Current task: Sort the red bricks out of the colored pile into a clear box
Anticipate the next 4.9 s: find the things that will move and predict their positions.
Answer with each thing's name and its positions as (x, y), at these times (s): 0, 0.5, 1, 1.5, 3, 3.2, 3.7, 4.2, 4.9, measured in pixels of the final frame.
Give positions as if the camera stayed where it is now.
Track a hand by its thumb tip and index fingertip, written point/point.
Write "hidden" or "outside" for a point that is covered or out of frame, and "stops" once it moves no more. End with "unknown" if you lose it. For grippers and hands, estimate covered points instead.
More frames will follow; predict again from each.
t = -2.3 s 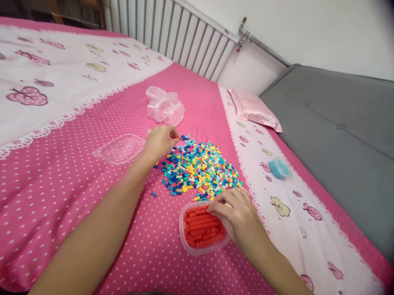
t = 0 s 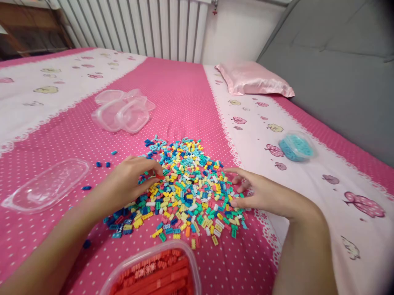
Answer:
small red brick: (159, 175) (151, 166) (147, 163) (149, 165) (132, 155) (143, 161) (148, 165) stops
small red brick: hidden hidden hidden hidden (182, 210) (177, 259) (180, 269) outside hidden
left hand: (161, 178)/(161, 179) (152, 168)/(152, 166) (146, 166)/(148, 166) (149, 169)/(150, 169) (131, 159)/(135, 157) (142, 165)/(146, 162) (146, 169)/(152, 167) stops
right hand: (232, 201)/(223, 172) (211, 172)/(208, 163) (192, 183)/(193, 170) (176, 207)/(178, 170) (186, 207)/(182, 206) (192, 267)/(180, 275) (189, 267)/(179, 279) outside (166, 282)/outside

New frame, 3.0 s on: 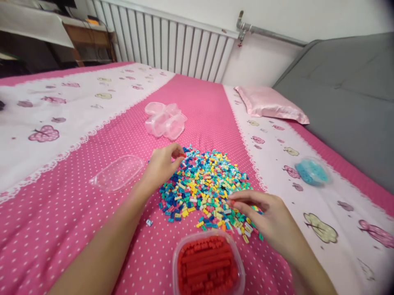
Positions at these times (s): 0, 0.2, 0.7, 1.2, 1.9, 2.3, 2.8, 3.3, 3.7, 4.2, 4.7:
small red brick: (182, 155) (190, 160) (195, 165) (195, 164) (194, 162) (194, 163) (193, 163) (193, 163) (193, 162) (194, 163) (189, 158)
small red brick: (229, 202) (228, 236) (226, 247) (218, 276) hidden hidden hidden hidden hidden hidden hidden
left hand: (182, 157)/(183, 156) (190, 164)/(192, 162) (193, 167)/(197, 166) (193, 167)/(197, 166) (193, 167)/(197, 165) (193, 167)/(196, 165) (193, 166)/(196, 165) (193, 166)/(195, 164) (193, 166)/(195, 164) (192, 167)/(195, 165) (186, 159)/(187, 160)
right hand: (233, 199)/(228, 199) (242, 243)/(233, 247) (234, 246)/(227, 253) (232, 273)/outside (221, 251)/(228, 274) (213, 248)/(224, 269) (213, 257)/(221, 273) (212, 263)/(220, 278) (218, 256)/(218, 278) (241, 222)/(237, 227) (185, 185)/(183, 169)

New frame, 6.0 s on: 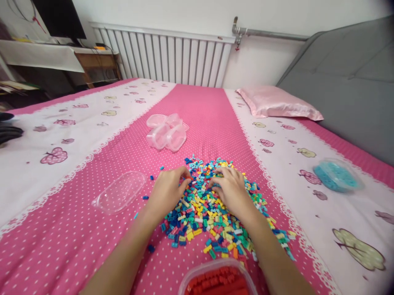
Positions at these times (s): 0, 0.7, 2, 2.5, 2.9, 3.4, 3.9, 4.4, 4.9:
small red brick: (189, 179) (193, 180) (199, 179) (197, 179) (197, 179) (198, 179) (193, 181) (197, 184) (196, 185)
left hand: (189, 179)/(189, 181) (190, 181)/(191, 182) (199, 182)/(199, 181) (198, 181)/(199, 179) (196, 181)/(198, 179) (197, 182)/(198, 181) (194, 183)/(195, 185) (198, 187)/(198, 189) (197, 186)/(198, 187)
right hand: (213, 186)/(209, 188) (217, 187)/(212, 190) outside outside outside (254, 202)/(245, 201) (219, 184)/(213, 179) (220, 196)/(219, 197) (219, 199)/(221, 202)

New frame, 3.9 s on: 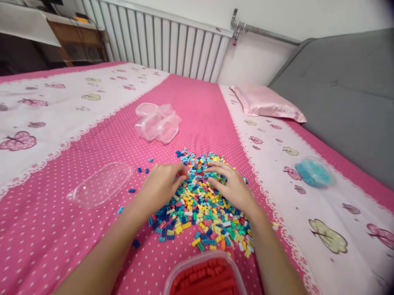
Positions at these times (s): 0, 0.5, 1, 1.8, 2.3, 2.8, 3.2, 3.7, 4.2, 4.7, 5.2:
small red brick: (184, 175) (188, 178) (187, 178) (186, 185) (195, 187) (190, 200) (185, 212) (175, 236) outside outside hidden
small red brick: hidden hidden hidden (206, 189) (199, 188) (208, 181) (211, 177) (233, 208) outside outside outside
left hand: (185, 176)/(186, 179) (189, 180)/(188, 183) (188, 180)/(189, 181) (184, 186)/(186, 188) (196, 191)/(196, 190) (189, 211)/(188, 209) (180, 204)/(182, 208) (172, 237)/(173, 239) outside outside outside
right hand: (210, 178)/(204, 173) (211, 190)/(209, 191) (210, 193)/(211, 196) (212, 192)/(208, 193) (199, 192)/(197, 191) (209, 181)/(207, 183) (211, 179)/(209, 178) (238, 213)/(237, 212) outside outside outside

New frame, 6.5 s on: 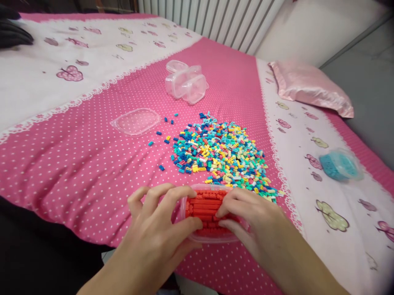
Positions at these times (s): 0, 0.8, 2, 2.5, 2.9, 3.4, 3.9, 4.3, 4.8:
small red brick: (216, 219) (237, 215) hidden hidden hidden hidden hidden hidden hidden
left hand: (190, 219)/(201, 226) (226, 257)/(233, 220) (228, 232)/(232, 221) (229, 239)/(234, 221) (239, 230)/(237, 220) (234, 227)/(236, 220) (230, 225)/(233, 220) (221, 263)/(226, 209) (210, 215)/(222, 190)
right hand: (228, 214)/(220, 224) (244, 212)/(236, 217) (239, 216)/(229, 228) (250, 207)/(245, 214) (242, 210)/(231, 220) (242, 214)/(233, 224) (248, 208)/(238, 222) (249, 210)/(238, 224) (235, 195)/(219, 199)

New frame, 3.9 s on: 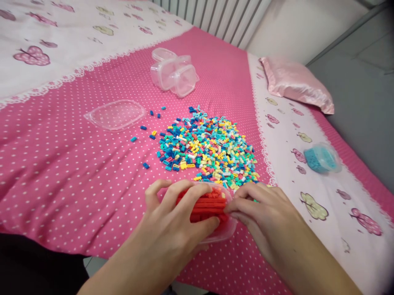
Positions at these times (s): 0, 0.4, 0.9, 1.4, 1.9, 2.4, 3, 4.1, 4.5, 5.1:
small red brick: hidden hidden hidden hidden hidden hidden hidden hidden (217, 123) (208, 131)
left hand: (218, 226)/(221, 220) (208, 267)/(213, 210) (196, 217)/(209, 189) (202, 220)/(210, 192) (198, 199)/(210, 175) (199, 125)/(203, 128) (189, 130)/(192, 130) (186, 123)/(189, 124) (180, 123)/(184, 128) (200, 137)/(198, 137)
right hand: (237, 207)/(227, 221) (237, 209)/(227, 223) (223, 194)/(207, 198) (228, 196)/(212, 200) (256, 176)/(241, 177) (238, 135)/(231, 131) (235, 131)/(233, 123) (215, 112)/(217, 112) (217, 121)/(217, 127) (210, 132)/(208, 132)

